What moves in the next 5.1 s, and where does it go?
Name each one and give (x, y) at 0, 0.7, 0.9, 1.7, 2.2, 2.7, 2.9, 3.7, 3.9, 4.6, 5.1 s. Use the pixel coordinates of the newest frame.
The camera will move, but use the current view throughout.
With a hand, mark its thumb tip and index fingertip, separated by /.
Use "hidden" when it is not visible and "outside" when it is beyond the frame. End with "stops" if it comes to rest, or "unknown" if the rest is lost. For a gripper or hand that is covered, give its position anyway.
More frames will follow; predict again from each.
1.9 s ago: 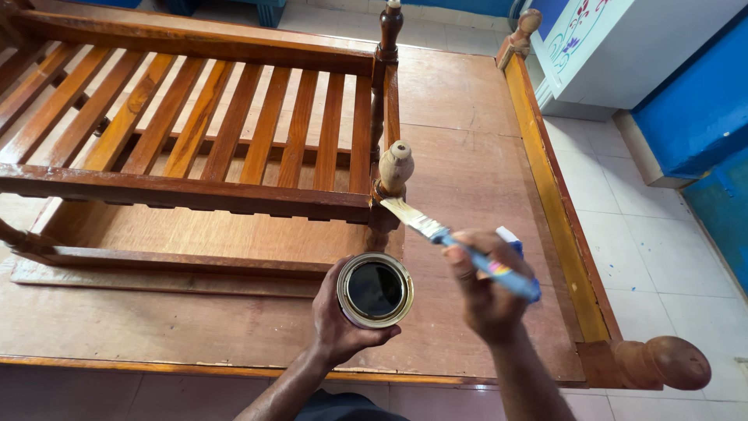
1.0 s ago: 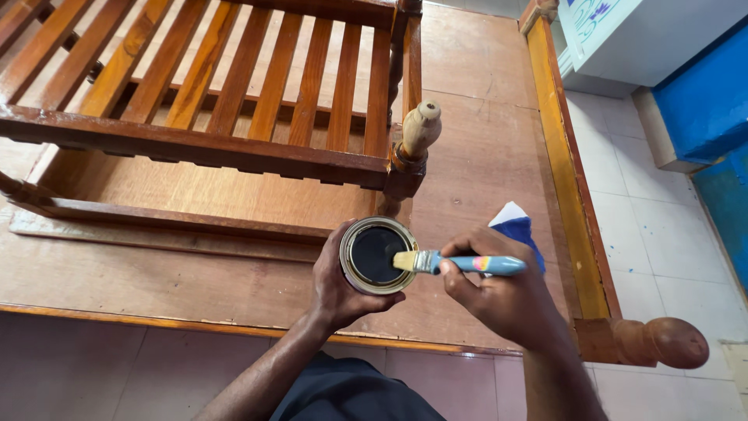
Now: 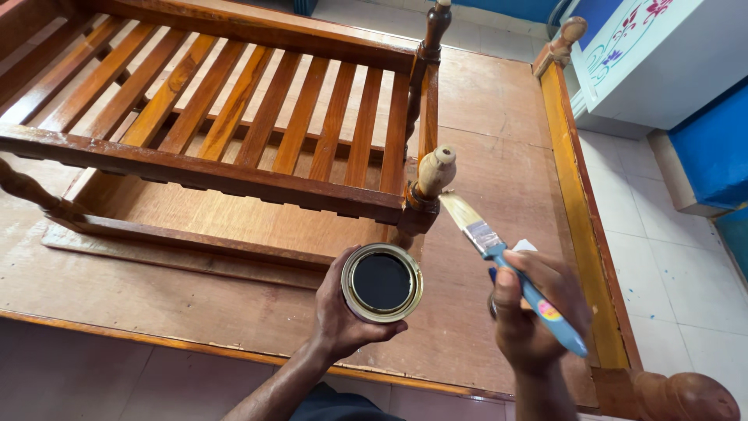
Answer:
open tin of dark varnish: (382, 283) (378, 283) (378, 282) (375, 283) (373, 287) (373, 286) (372, 285) (374, 283) (376, 283) (393, 281) (416, 283)
blue-handled paintbrush: (507, 267) (511, 195) (504, 181) (487, 254) (491, 251) (530, 220) (525, 226) (547, 204) (519, 240) (553, 221) (480, 274)
left hand: (403, 326)/(357, 247) (400, 319)/(357, 247) (401, 318)/(358, 247) (397, 320)/(355, 250) (395, 324)/(353, 253) (394, 322)/(354, 253) (394, 320)/(354, 252) (397, 319)/(353, 248) (397, 320)/(355, 248) (417, 321)/(367, 243) (450, 324)/(392, 246)
right hand: (503, 273)/(516, 259) (517, 194)/(513, 190) (513, 176)/(506, 174) (477, 246)/(483, 249) (486, 249)/(484, 241) (542, 223)/(536, 217) (523, 227)/(517, 221) (561, 208)/(546, 201) (521, 248)/(513, 236) (566, 227)/(551, 216) (470, 282)/(471, 268)

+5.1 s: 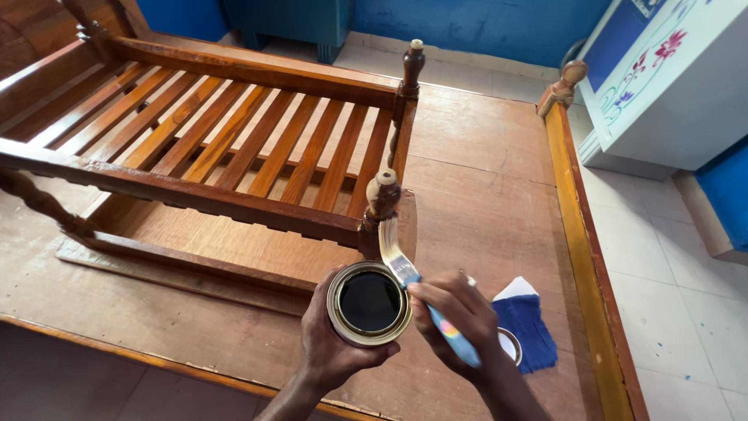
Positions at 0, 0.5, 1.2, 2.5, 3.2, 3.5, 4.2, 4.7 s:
open tin of dark varnish: (369, 303) (356, 289) (317, 275) (138, 266) (300, 253) (342, 268) (344, 271) (339, 280)
blue-handled paintbrush: (424, 295) (431, 278) (400, 281) (243, 278) (410, 292) (429, 297) (400, 259) (371, 239)
left hand: (397, 346)/(351, 266) (382, 329)/(343, 253) (346, 317)/(299, 238) (185, 292)/(118, 230) (331, 293)/(281, 214) (367, 315)/(323, 225) (368, 321)/(329, 232) (361, 330)/(323, 240)
right hand: (414, 303)/(415, 288) (426, 281)/(429, 267) (403, 279)/(403, 262) (238, 285)/(244, 262) (407, 300)/(419, 281) (417, 308)/(438, 287) (392, 265)/(400, 251) (363, 244)/(371, 226)

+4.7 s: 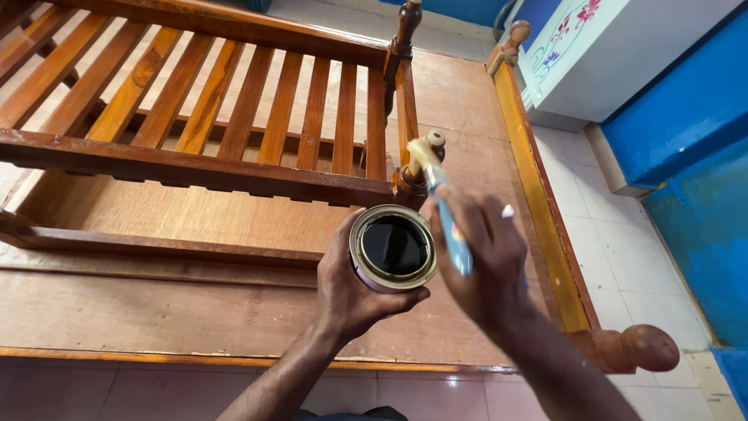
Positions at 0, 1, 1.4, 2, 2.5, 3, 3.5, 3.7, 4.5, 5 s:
open tin of dark varnish: (394, 248) (377, 257) (373, 259) (377, 259) (379, 262) (360, 279) (353, 291) (355, 289) (348, 241) (346, 241)
blue-handled paintbrush: (442, 203) (447, 217) (443, 258) (446, 256) (480, 253) (446, 276) (430, 287) (442, 290) (462, 256) (478, 234)
left hand: (425, 293)/(370, 210) (400, 304)/(356, 214) (393, 306)/(350, 218) (399, 301)/(354, 222) (406, 298)/(358, 230) (381, 314)/(342, 249) (372, 322)/(336, 266) (374, 319)/(337, 263) (368, 269)/(326, 218) (366, 268)/(323, 217)
right hand: (431, 210)/(444, 191) (436, 206)/(452, 199) (433, 255)/(438, 245) (431, 251)/(444, 252) (471, 245)/(472, 248) (444, 269)/(440, 276) (430, 280)/(426, 285) (439, 283)/(438, 287) (473, 263)/(468, 254) (465, 232)/(485, 224)

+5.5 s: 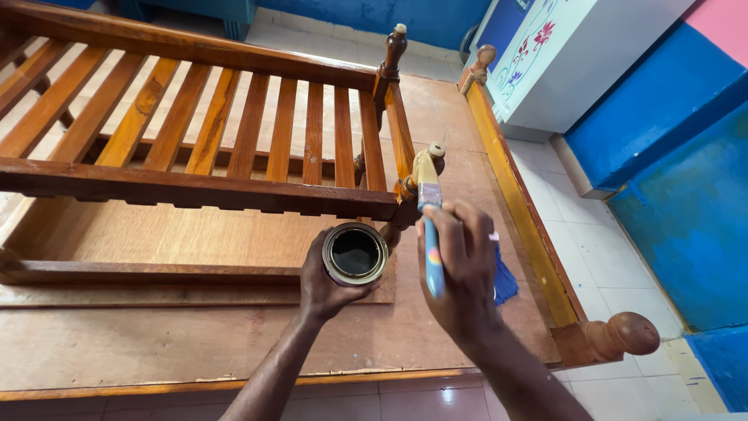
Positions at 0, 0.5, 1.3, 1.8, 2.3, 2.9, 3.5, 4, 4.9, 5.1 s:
open tin of dark varnish: (354, 255) (362, 257) (369, 254) (352, 244) (340, 240) (353, 238) (354, 247) (360, 257) (389, 234) (391, 231)
blue-handled paintbrush: (430, 220) (412, 226) (444, 234) (448, 226) (424, 194) (422, 244) (454, 130) (414, 111) (423, 106) (425, 107)
left hand: (379, 283)/(340, 230) (388, 291)/(340, 228) (397, 285)/(354, 225) (380, 279)/(331, 212) (371, 276)/(316, 206) (385, 276)/(332, 204) (385, 284)/(336, 214) (391, 293)/(342, 222) (426, 268)/(370, 195) (428, 267)/(376, 195)
right hand: (420, 229)/(428, 212) (401, 233)/(408, 217) (434, 236)/(442, 221) (439, 226)/(448, 212) (408, 191)/(422, 176) (405, 241)/(417, 232) (443, 130)/(453, 124) (401, 89)/(410, 97) (412, 84)/(422, 93) (410, 100)/(424, 102)

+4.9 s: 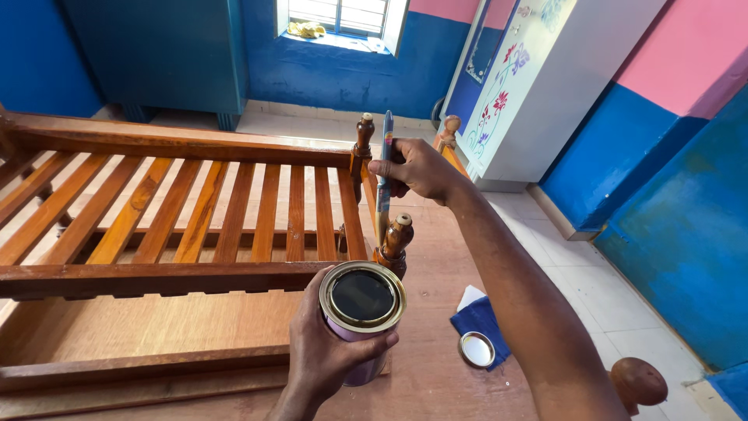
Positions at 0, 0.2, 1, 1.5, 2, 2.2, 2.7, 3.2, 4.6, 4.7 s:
open tin of dark varnish: (361, 304) (363, 302) (360, 301) (362, 301) (366, 301) (362, 303) (362, 304) (355, 310) (349, 318) (348, 318)
blue-handled paintbrush: (385, 181) (387, 182) (399, 163) (391, 154) (382, 174) (374, 184) (370, 186) (385, 181) (447, 283) (438, 294)
left hand: (399, 336)/(341, 268) (401, 334)/(347, 267) (399, 333)/(344, 271) (401, 336)/(343, 267) (404, 337)/(347, 268) (398, 335)/(343, 268) (394, 337)/(340, 269) (388, 345)/(336, 276) (381, 353)/(327, 286) (382, 355)/(328, 287)
right hand: (372, 165)/(383, 170) (372, 177)/(385, 177) (382, 161)/(396, 159) (379, 163)/(390, 163) (371, 168)/(378, 169) (361, 188)/(380, 184) (352, 191)/(371, 189) (372, 170)/(390, 176) (430, 296)/(432, 283) (425, 304)/(427, 293)

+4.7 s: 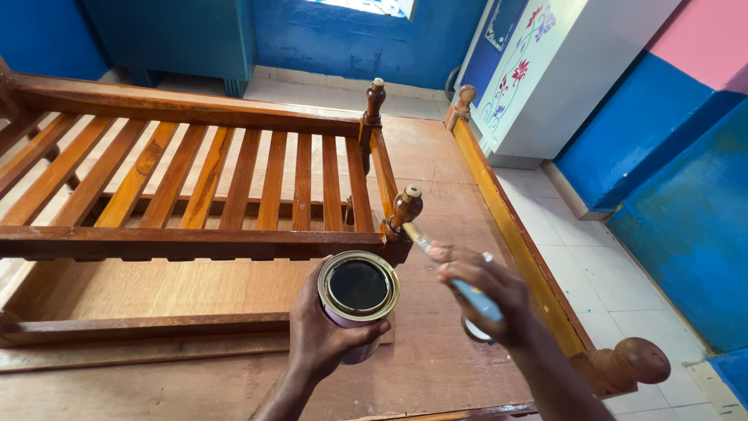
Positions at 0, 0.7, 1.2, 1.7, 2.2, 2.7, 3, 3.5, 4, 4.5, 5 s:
open tin of dark varnish: (358, 290) (355, 296) (355, 297) (352, 304) (356, 307) (345, 317) (339, 325) (335, 325) (344, 318) (349, 319) (330, 332)
blue-handled paintbrush: (450, 270) (421, 267) (414, 270) (438, 290) (460, 287) (411, 314) (417, 324) (396, 329) (435, 328) (410, 334) (403, 355)
left hand: (390, 327)/(338, 259) (389, 331)/(339, 263) (388, 331)/(341, 266) (383, 337)/(335, 271) (385, 339)/(344, 278) (374, 350)/(327, 288) (367, 356)/(319, 294) (364, 359)/(310, 296) (371, 352)/(314, 290) (375, 347)/(328, 295) (354, 364)/(315, 305)
right hand: (436, 279)/(439, 268) (409, 272)/(412, 265) (404, 281)/(408, 277) (434, 294)/(435, 288) (453, 292)/(457, 288) (405, 334)/(404, 325) (409, 333)/(411, 333) (395, 343)/(391, 339) (425, 335)/(433, 332) (403, 339)/(407, 336) (400, 361)/(409, 359)

